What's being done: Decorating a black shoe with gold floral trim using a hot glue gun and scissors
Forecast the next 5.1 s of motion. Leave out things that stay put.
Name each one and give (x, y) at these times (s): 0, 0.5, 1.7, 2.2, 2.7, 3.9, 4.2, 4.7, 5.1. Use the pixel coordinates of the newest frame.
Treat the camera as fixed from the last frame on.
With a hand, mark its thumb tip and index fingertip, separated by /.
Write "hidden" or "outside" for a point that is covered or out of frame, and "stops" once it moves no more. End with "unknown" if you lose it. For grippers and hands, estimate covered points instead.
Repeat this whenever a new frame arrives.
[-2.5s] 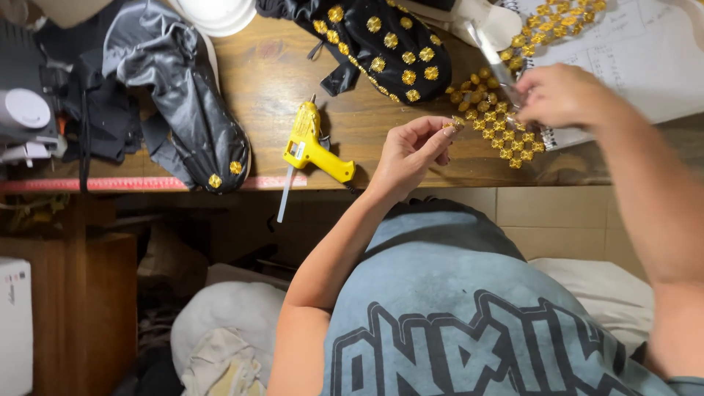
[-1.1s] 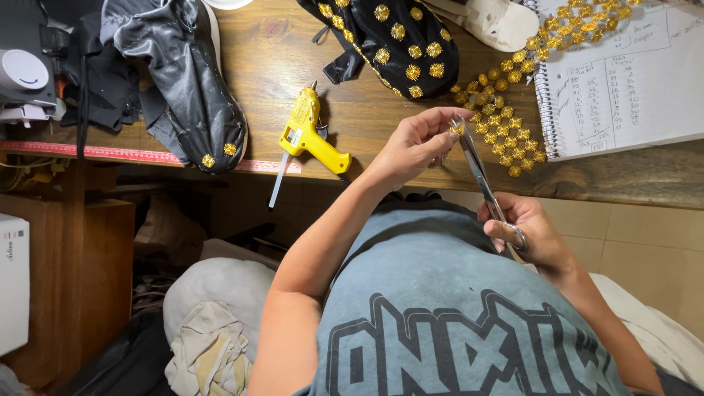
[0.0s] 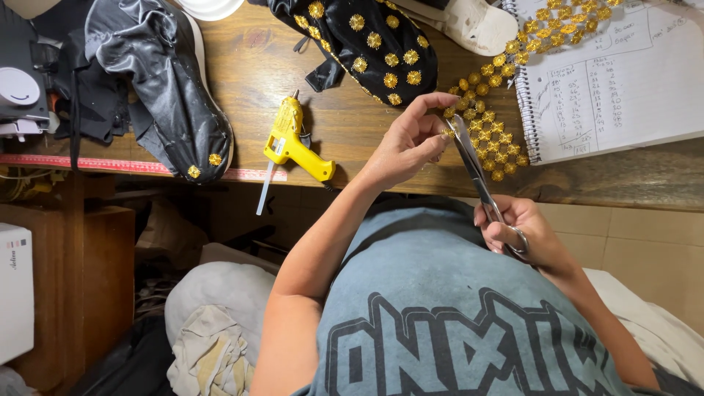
black satin shoe with white sole: (168, 92) (168, 92) (168, 92) (165, 106) (148, 93) (170, 116) (159, 114) (145, 113) (154, 115)
short strip of gold floral trim: (445, 126) (443, 133) hidden hidden (100, 84) (98, 112) (99, 103) stops
left hand: (445, 139)/(453, 99) (442, 135)/(450, 100) (159, 246)/(149, 238) (162, 69)/(123, 32) (111, 36)/(98, 45) (109, 85)/(98, 99) (95, 61)/(98, 76) (12, 69)/outside (45, 171)/(56, 168)
right hand: (488, 229)/(480, 223) (480, 222)/(485, 218) (260, 205)/(263, 205) (208, 123)/(218, 115) (211, 105)/(218, 113) (201, 119)/(247, 112) (136, 134)/(151, 110) (150, 138)/(150, 126) (119, 188)/(126, 175)

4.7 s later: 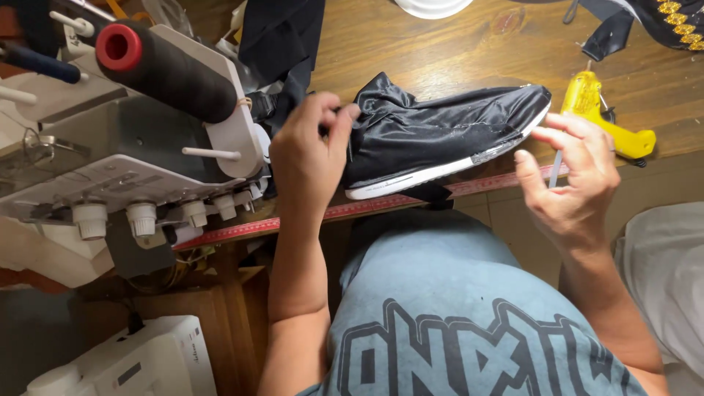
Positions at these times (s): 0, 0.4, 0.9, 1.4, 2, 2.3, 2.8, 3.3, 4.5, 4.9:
yellow hot glue gun: (591, 112) (591, 112) (591, 112) (591, 112) (591, 112) (580, 125) (622, 156) (596, 155) (600, 141) (605, 148)
short strip of gold floral trim: (393, 137) (411, 135) (436, 133) (445, 124) (451, 118) (455, 118) (443, 126) (448, 179) (470, 145) (506, 123)
left hand: (357, 112)/(343, 112) (486, 215)/(486, 208) (400, 132)/(401, 113) (409, 118)/(406, 102) (478, 140)/(484, 127) (472, 127)/(495, 115) (425, 125)/(432, 116) (436, 168)/(437, 163) (455, 159)/(457, 148) (489, 130)/(497, 120)
right hand: (521, 151)/(537, 135) (484, 221)/(478, 205) (503, 137)/(503, 128) (500, 122)/(504, 118) (600, 153)/(616, 112) (595, 152)/(608, 112) (608, 189)/(593, 150) (581, 179)/(573, 175) (585, 167)/(585, 177) (588, 172)/(586, 185)

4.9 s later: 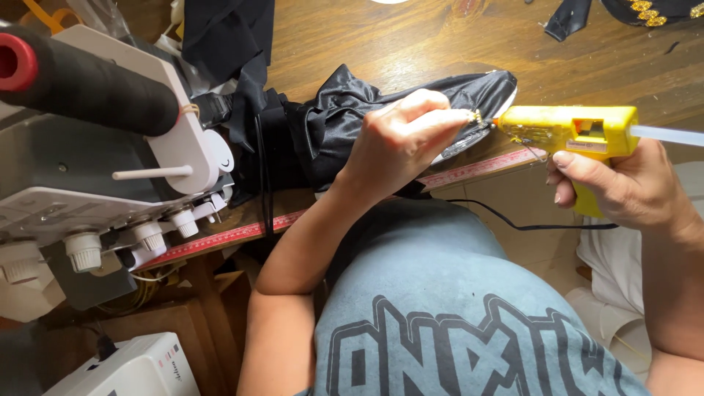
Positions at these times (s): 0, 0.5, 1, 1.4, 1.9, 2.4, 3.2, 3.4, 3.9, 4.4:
yellow hot glue gun: (574, 134) (591, 141) (601, 148) (602, 146) (601, 153) (602, 162) (595, 168) (594, 169) (592, 164) (569, 167)
short strip of gold floral trim: (474, 117) (484, 111) (485, 116) (485, 116) hidden hidden (484, 118) (480, 116) (482, 118) (453, 109)
left hand: (458, 124)/(465, 114) (471, 108)/(481, 112) (460, 111)/(472, 120) (459, 114)/(462, 120) (477, 98)/(470, 111) (484, 105)/(479, 115) (459, 113)/(480, 118) (460, 113)/(484, 119) (466, 117)/(468, 122) (432, 112)/(466, 74)
right hand: (559, 159)/(557, 171) (556, 171)/(543, 163) (556, 178)/(544, 174) (553, 176)/(541, 169) (555, 182)/(543, 167) (553, 189)/(540, 175) (547, 193)/(537, 173) (550, 196)/(539, 175) (547, 192)/(535, 170) (535, 196)/(525, 172)

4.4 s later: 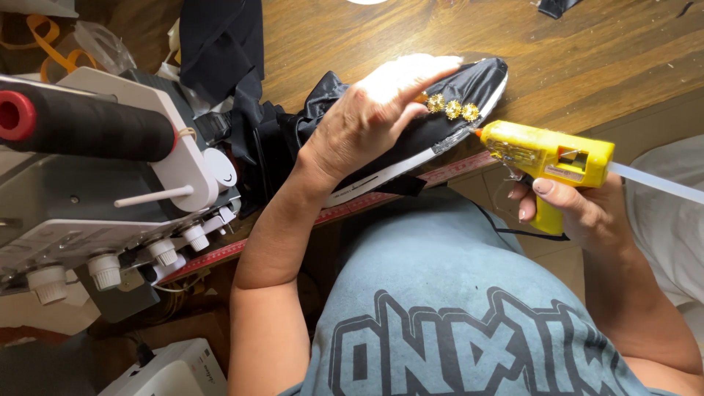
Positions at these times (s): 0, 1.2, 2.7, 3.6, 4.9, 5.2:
yellow hot glue gun: (550, 158) (492, 169) (464, 168) (442, 162) (506, 203) (516, 161)
short strip of gold floral trim: (443, 106) (420, 102) (392, 90) (383, 95) (386, 107) (396, 112)
left hand: (424, 110)/(449, 70) (417, 51)/(419, 48) (378, 73)/(375, 66) (364, 85)/(366, 86) (354, 111)/(357, 110) (359, 121)/(358, 125)
right hand: (539, 186)/(528, 161) (470, 193)/(472, 183) (442, 184)/(442, 192) (423, 182)/(422, 201) (475, 226)/(471, 194) (469, 165)/(486, 144)

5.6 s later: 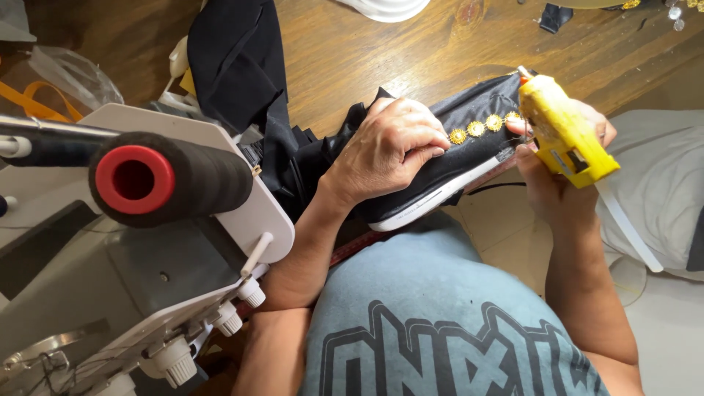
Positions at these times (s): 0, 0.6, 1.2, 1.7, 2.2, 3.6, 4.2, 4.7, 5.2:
yellow hot glue gun: (564, 132) (546, 132) (572, 131) (505, 113) (636, 180) (607, 230) (612, 225) (601, 226) (616, 237)
short strip of gold floral trim: (473, 130) (459, 134) (455, 131) (446, 134) (474, 126) (435, 147) stops
left hand: (443, 148)/(443, 149) (441, 145)/(440, 147) (435, 144)/(441, 145) (430, 147)/(436, 144) (469, 182)/(456, 130) (503, 180)/(542, 106) (490, 140)/(477, 143) (546, 182)/(558, 109) (580, 137)/(593, 109)
right hand: (527, 142)/(529, 125) (512, 144)/(521, 115) (519, 157)/(554, 110) (485, 147)/(481, 139) (583, 198)/(589, 175) (571, 236)/(575, 218) (574, 233)/(578, 222) (569, 235)/(573, 215) (575, 242)/(577, 230)

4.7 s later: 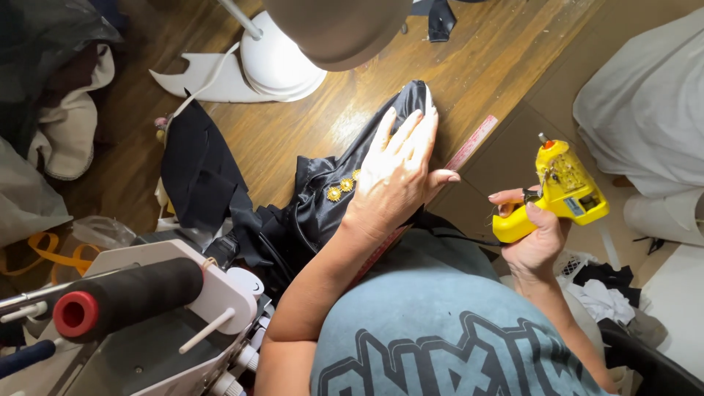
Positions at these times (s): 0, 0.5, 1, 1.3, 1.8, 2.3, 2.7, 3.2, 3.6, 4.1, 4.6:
yellow hot glue gun: (562, 189) (575, 195) (521, 181) (503, 165) (486, 194) (474, 210) (477, 218) (476, 209) (480, 200) (451, 178) (450, 175)
black satin shoe with white sole: (363, 176) (363, 176) (379, 175) (391, 180) (398, 180) (397, 174) stops
short strip of gold floral trim: (348, 185) (348, 185) (380, 159) (384, 167) (377, 184) (368, 185) stops
left hand: (462, 176)/(437, 114) (480, 124)/(470, 100) (300, 205)/(288, 186) (369, 237)/(321, 202) (357, 229)/(341, 220) (358, 235)/(336, 239) (362, 224)/(350, 223) (365, 219)/(350, 225) (347, 185)/(345, 189) (342, 182)/(341, 181) (338, 184)/(339, 181)
right hand: (534, 209)/(534, 187) (537, 214)/(540, 202) (491, 210)/(488, 192) (470, 199)/(467, 180) (464, 223)/(467, 197) (454, 236)/(456, 205) (455, 242)/(457, 221) (459, 242)/(460, 228) (466, 229)/(475, 212) (444, 213)/(450, 203) (444, 201)/(464, 209)

